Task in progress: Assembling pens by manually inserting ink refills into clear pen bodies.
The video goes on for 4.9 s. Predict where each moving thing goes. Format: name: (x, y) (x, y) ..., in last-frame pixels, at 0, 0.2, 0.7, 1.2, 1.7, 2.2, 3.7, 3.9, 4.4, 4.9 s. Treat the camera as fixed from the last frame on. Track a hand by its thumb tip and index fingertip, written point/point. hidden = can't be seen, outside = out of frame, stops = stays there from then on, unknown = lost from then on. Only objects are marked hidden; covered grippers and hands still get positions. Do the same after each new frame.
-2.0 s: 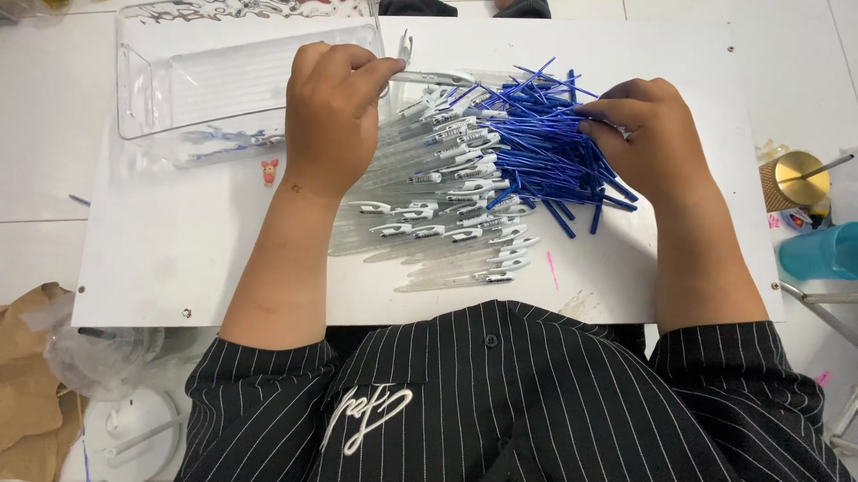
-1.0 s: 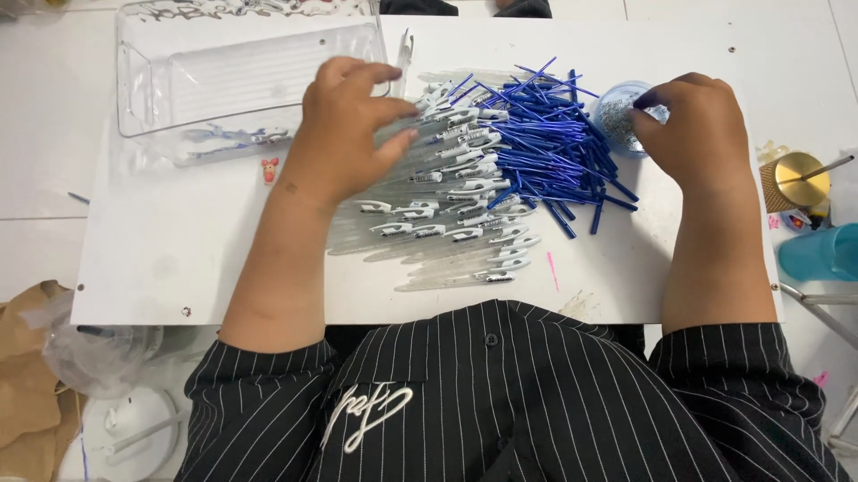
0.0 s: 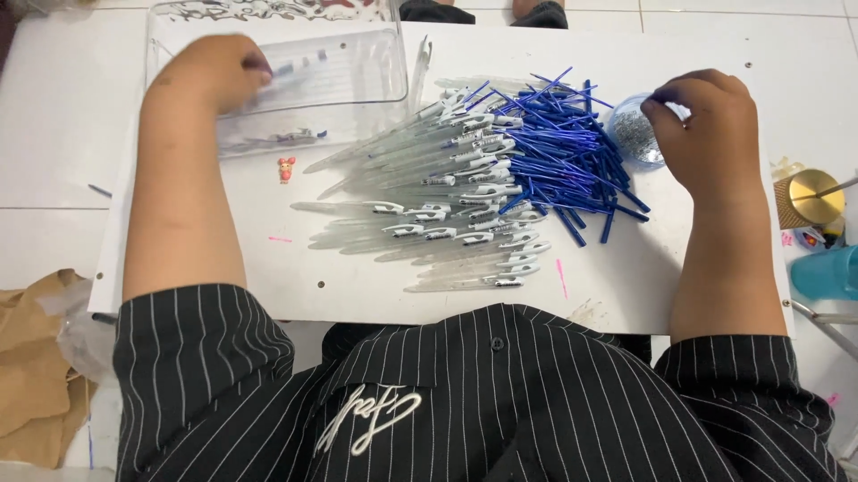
clear pen with white clip: (279, 71) (314, 11) (519, 150) (527, 149) (454, 95) (485, 129) hidden hidden hidden hidden
clear pen with white clip: (279, 139) (279, 139) (279, 139) (279, 139) (279, 139) (279, 139) (279, 139) (279, 139) (279, 139) (297, 104)
left hand: (263, 77)/(266, 77) (309, 25)/(312, 31) (491, 154)/(504, 142) (496, 154)/(509, 148) (419, 105)/(442, 93) (445, 129)/(476, 122) (434, 147)/(443, 128) (427, 144)/(438, 128) (274, 132)/(260, 100) (286, 107)/(287, 103)
right hand: (651, 105)/(650, 99) (631, 107)/(630, 97) (584, 144)/(574, 136) (589, 129)/(579, 141) (630, 109)/(625, 120) (578, 140)/(577, 120) (648, 104)/(648, 101) (664, 114)/(665, 112) (661, 118)/(662, 113) (665, 107)/(665, 104)

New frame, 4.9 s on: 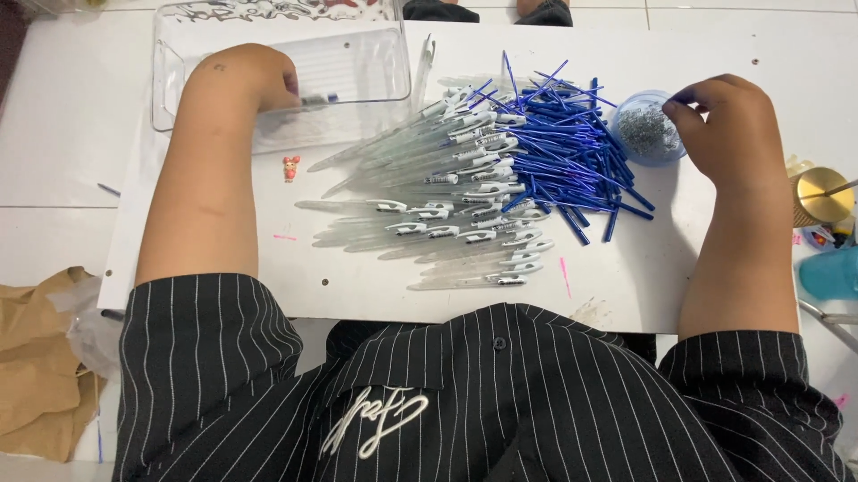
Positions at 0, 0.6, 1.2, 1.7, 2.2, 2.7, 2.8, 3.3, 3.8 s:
clear pen with white clip: (303, 102) (518, 130) (524, 147) (484, 116) (490, 125) (490, 118) (499, 136) (471, 128) hidden
left hand: (292, 105)/(292, 101) (504, 144)/(509, 125) (510, 157)/(518, 140) (467, 126)/(475, 112) (476, 139)/(482, 124) (468, 129)/(476, 119) (484, 145)/(490, 137) (458, 144)/(459, 129) (449, 108)/(440, 106)
right hand: (672, 105)/(672, 102) (603, 132)/(605, 108) (579, 136)/(570, 141) (608, 122)/(607, 117) (584, 135)/(582, 127) (585, 138)/(588, 103) (569, 146)/(568, 116) (633, 114)/(634, 109) (651, 115)/(670, 125)

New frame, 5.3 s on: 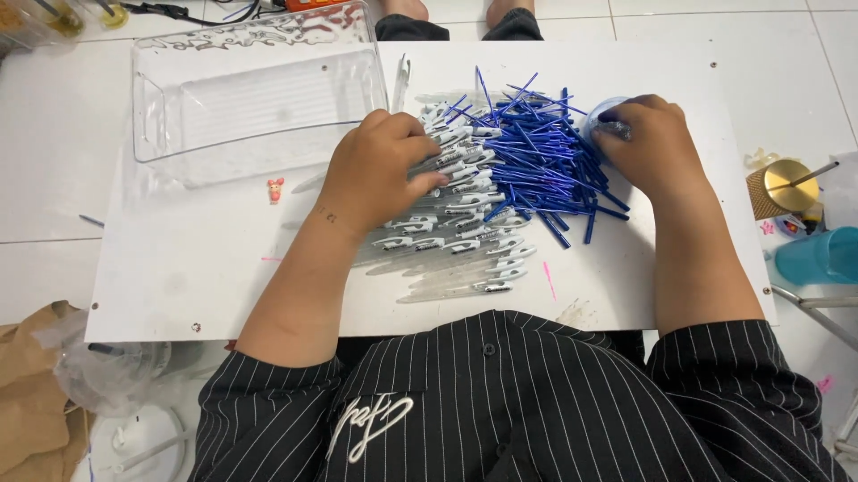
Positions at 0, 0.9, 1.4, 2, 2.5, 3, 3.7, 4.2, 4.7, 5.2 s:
clear pen with white clip: hidden (478, 154) (508, 186) (509, 196) (493, 172) (494, 169) (472, 146) (466, 144) (422, 117) (446, 120)
left hand: (443, 182)/(436, 157) (463, 164)/(475, 146) (494, 195)/(508, 179) (495, 198)/(507, 188) (479, 178)/(490, 167) (480, 177)/(491, 165) (461, 156)/(466, 139) (449, 154)/(465, 139) (436, 128)/(442, 121) (443, 133)/(453, 116)
right hand: (598, 133)/(603, 117) (578, 134)/(577, 122) (533, 184)/(527, 176) (525, 192)/(521, 168) (692, 320)/(694, 327) (719, 278)/(667, 246) (556, 134)/(552, 118) (569, 126)/(561, 112) (568, 127)/(561, 117) (599, 98)/(594, 96)

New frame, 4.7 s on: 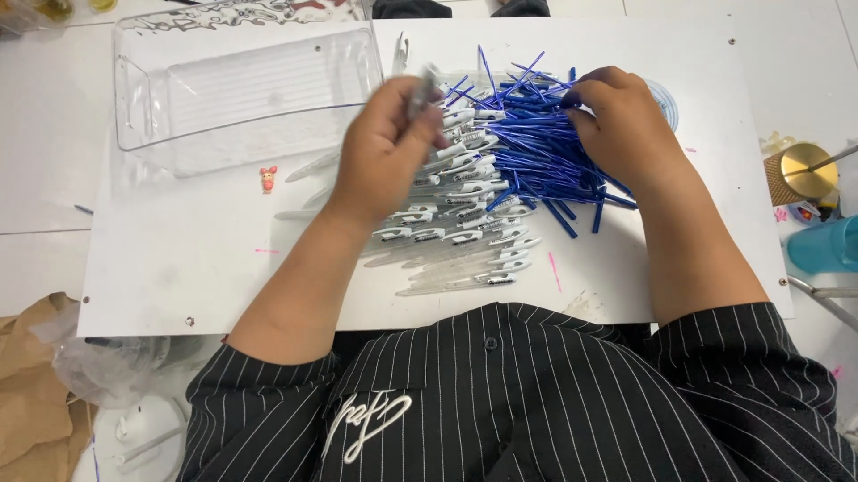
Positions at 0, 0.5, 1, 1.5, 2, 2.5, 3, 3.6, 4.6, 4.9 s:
clear pen with white clip: (420, 99) (446, 102) (475, 140) (478, 144) (474, 143) (478, 144) (464, 126) (480, 150) (477, 141) (477, 139)
thin blue ink refill: hidden (579, 92) (599, 94) (595, 104) (510, 273) (539, 287) (560, 202) (639, 118) hidden hidden
left hand: (435, 111)/(441, 103) (442, 117)/(453, 98) (473, 153)/(482, 136) (476, 157)/(484, 142) (473, 154)/(479, 139) (474, 150)/(479, 141) (459, 135)/(468, 123) (478, 161)/(488, 152) (472, 147)/(479, 137) (471, 146)/(481, 136)
right hand: (575, 110)/(568, 100) (610, 78)/(605, 76) (654, 60)/(635, 76) (646, 69)/(626, 87) (545, 142)/(544, 136) (560, 288)/(538, 278) (551, 219)/(525, 192) (629, 120)/(592, 129) (552, 166)/(546, 144) (545, 152)/(537, 134)

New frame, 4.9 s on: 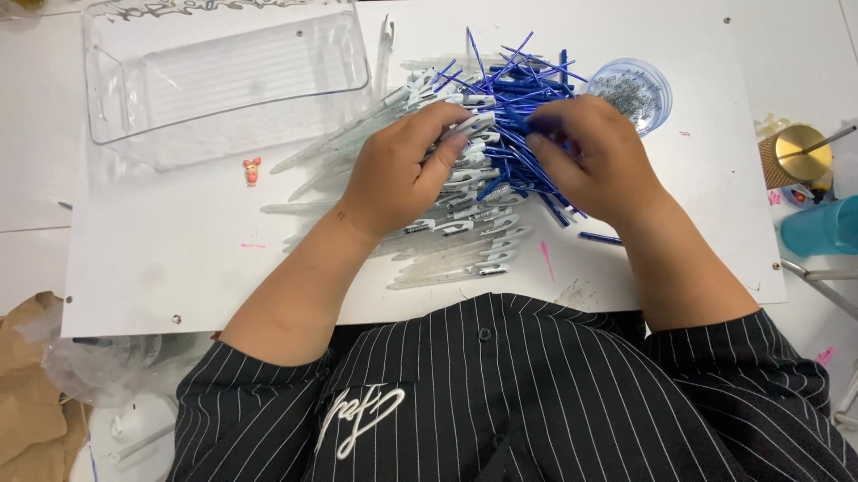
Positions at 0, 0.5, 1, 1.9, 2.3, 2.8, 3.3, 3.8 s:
clear pen with white clip: (464, 127) (467, 133) (470, 140) (483, 157) (488, 167) (412, 72) (317, 57) (294, 115)
blue ink refill: (523, 130) (517, 127) (517, 132) (518, 153) hidden hidden hidden hidden
left hand: (458, 134)/(468, 123) (464, 146)/(472, 127) (466, 152)/(476, 137) (477, 166)/(488, 151) (483, 173)/(495, 161) (395, 86)/(407, 72) (310, 74)/(324, 51) (423, 137)/(422, 116)
right hand: (535, 139)/(526, 120) (548, 130)/(536, 118) (547, 129)/(533, 122) (525, 147)/(519, 141) (526, 151)/(519, 173) (569, 102)/(551, 92) (568, 94)/(565, 93) (584, 88)/(581, 80)

